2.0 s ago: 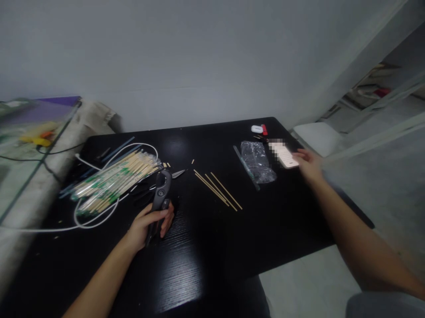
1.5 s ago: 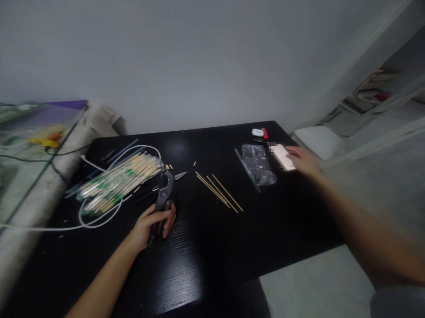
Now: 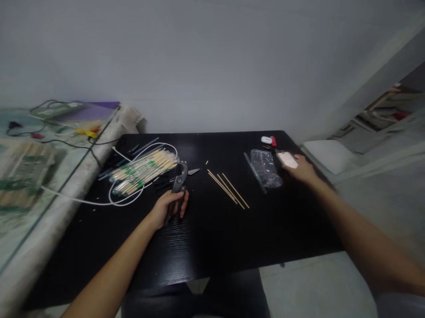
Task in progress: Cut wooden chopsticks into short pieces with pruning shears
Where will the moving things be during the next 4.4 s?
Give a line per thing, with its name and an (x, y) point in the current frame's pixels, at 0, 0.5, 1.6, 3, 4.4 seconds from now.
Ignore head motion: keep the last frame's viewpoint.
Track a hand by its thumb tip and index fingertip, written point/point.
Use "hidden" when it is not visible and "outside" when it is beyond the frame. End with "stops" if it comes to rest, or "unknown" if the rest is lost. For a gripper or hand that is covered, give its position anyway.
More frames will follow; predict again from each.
right hand: (282, 166)/(293, 156) (283, 166)/(294, 157) (297, 168)/(303, 163) (300, 172)/(304, 163) (294, 168)/(303, 162)

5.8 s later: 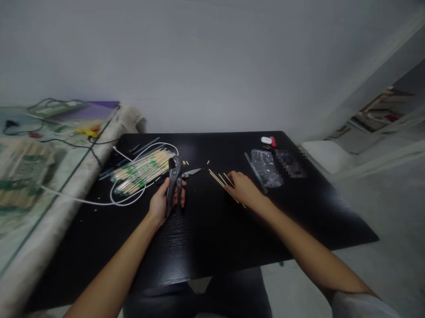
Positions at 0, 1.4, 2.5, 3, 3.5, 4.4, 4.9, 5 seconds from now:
grey pruning shears: (175, 181) (150, 175) (156, 174) (167, 177) stops
clear and green chopstick wrapper: hidden hidden (277, 140) (287, 145) (294, 150) (194, 196) (198, 192) (201, 192)
wooden chopstick: hidden hidden (277, 136) (287, 142) (294, 147) (201, 188) (203, 184) (205, 180)
wooden chopstick: hidden hidden (279, 136) (288, 142) (295, 147) (203, 187) (204, 183) (206, 180)
left hand: (171, 177)/(185, 184) (155, 175)/(160, 182) (161, 178)/(166, 182) (170, 182)/(175, 186) (172, 183)/(178, 187) (174, 185)/(180, 187) (177, 187)/(180, 188) (178, 186)/(177, 188)
right hand: (227, 185)/(227, 179) (166, 169)/(163, 170) (264, 143)/(267, 144) unknown

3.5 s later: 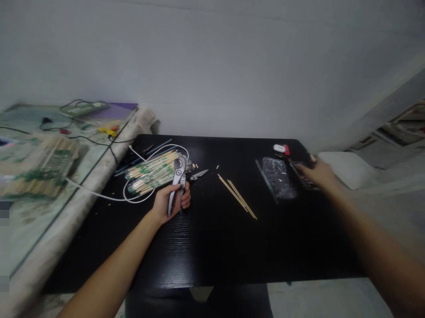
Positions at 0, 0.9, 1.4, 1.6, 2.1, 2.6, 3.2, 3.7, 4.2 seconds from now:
grey pruning shears: (178, 180) (179, 181) (180, 181) (178, 181) (177, 174) (157, 170) (167, 173) (168, 185) (211, 213)
clear and green chopstick wrapper: (312, 160) (202, 203) (207, 198) (210, 198) (206, 205) (243, 178) (254, 189) stops
wooden chopstick: (311, 157) (212, 193) (214, 188) (215, 185) (198, 195) (198, 187) (199, 195) (235, 160) (235, 190)
wooden chopstick: (313, 157) (205, 195) (208, 191) (211, 188) (193, 198) (195, 192) (197, 198) (197, 188) (215, 194)
left hand: (182, 185)/(188, 189) (185, 187)/(190, 189) (187, 189)/(190, 191) (189, 189)/(187, 191) (190, 183)/(187, 186) (177, 174)/(171, 182) (185, 179)/(178, 185) (183, 187)/(177, 188) (203, 217)/(207, 209)
right hand: (299, 163)/(307, 165) (209, 179)/(226, 198) (207, 178)/(220, 195) (203, 182)/(209, 193) (201, 202)/(199, 213) (254, 183)/(251, 190) (212, 204)/(211, 206) (235, 173)/(233, 172) (227, 180)/(225, 175)

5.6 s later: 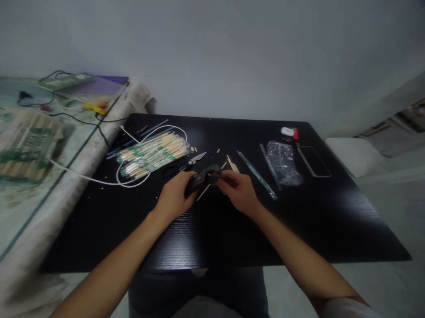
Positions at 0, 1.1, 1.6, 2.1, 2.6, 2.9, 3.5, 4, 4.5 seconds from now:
grey pruning shears: (202, 178) (202, 180) (201, 179) (201, 181) (201, 183) (202, 181) (201, 181) (191, 176) (197, 180)
wooden chopstick: (232, 187) (231, 188) (231, 188) (233, 190) (232, 196) (233, 197) (233, 198) (232, 198) (239, 187)
left hand: (195, 188)/(197, 177) (196, 189)/(198, 187) (192, 190)/(195, 188) (192, 191)/(196, 189) (192, 192)/(199, 189) (195, 190)/(196, 191) (197, 191)/(197, 191) (191, 183)/(189, 187) (186, 190)/(187, 186)
right hand: (212, 180)/(211, 179) (213, 178)/(212, 178) (213, 178)/(212, 178) (212, 181)/(216, 190) (213, 182)/(214, 191) (214, 180)/(212, 185) (212, 178)/(213, 185) (215, 175)/(211, 181) (209, 182)/(205, 174)

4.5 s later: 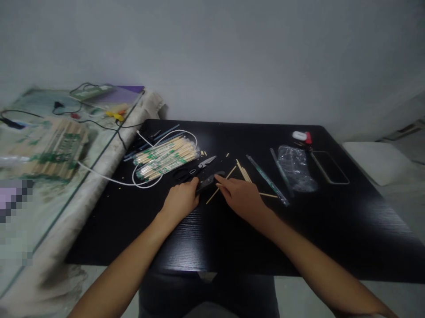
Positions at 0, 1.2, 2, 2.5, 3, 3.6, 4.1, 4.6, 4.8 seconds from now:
grey pruning shears: (206, 183) (187, 162) (211, 178) (211, 179) (191, 168) (196, 174) stops
wooden chopstick: (249, 191) (242, 174) (240, 189) (240, 190) (239, 200) (232, 205) (236, 205) (233, 206) (230, 207)
left hand: (196, 193)/(197, 189) (193, 172)/(191, 178) (203, 189)/(203, 181) (203, 190)/(203, 184) (203, 177)/(199, 184) (209, 186)/(208, 185) stops
right hand: (218, 185)/(215, 177) (219, 152)/(218, 152) (223, 178)/(218, 186) (223, 179)/(219, 189) (222, 179)/(215, 175) (224, 177)/(225, 173) (215, 187)/(220, 187) (211, 192)/(217, 193) (211, 194)/(214, 194)

